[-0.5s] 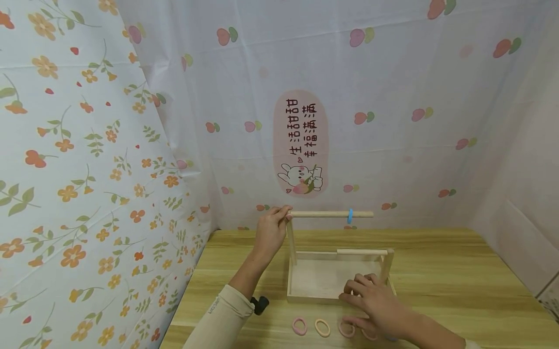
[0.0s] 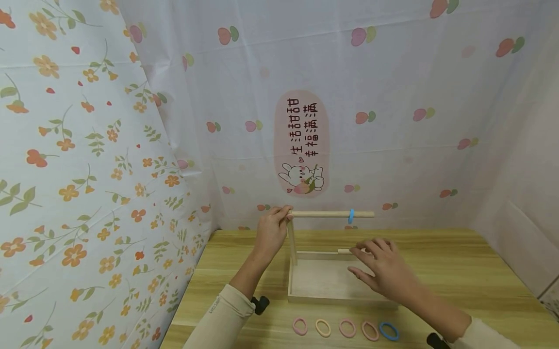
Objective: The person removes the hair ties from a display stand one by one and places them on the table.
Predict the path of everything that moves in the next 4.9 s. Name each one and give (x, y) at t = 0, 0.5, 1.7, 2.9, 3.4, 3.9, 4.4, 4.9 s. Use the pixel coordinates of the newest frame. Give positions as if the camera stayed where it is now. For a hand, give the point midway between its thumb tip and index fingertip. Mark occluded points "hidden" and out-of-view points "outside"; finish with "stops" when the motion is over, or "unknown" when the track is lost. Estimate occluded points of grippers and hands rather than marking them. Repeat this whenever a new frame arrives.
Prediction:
light blue hair tie: (351, 215) (351, 215) (351, 215) (353, 218) (363, 217) (374, 217) (379, 218) (381, 224)
right hand: (351, 263) (360, 236) (356, 220) (352, 216) (364, 216) (374, 214) (381, 217) (382, 227)

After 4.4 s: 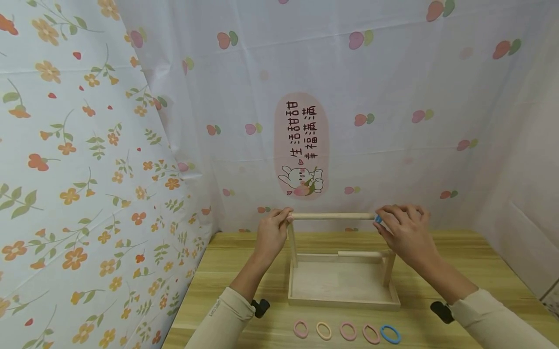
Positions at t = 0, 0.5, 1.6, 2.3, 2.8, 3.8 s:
light blue hair tie: (378, 219) (380, 226) (370, 267) (366, 306) (369, 336) hidden
right hand: (380, 218) (382, 228) (373, 278) (364, 317) outside outside

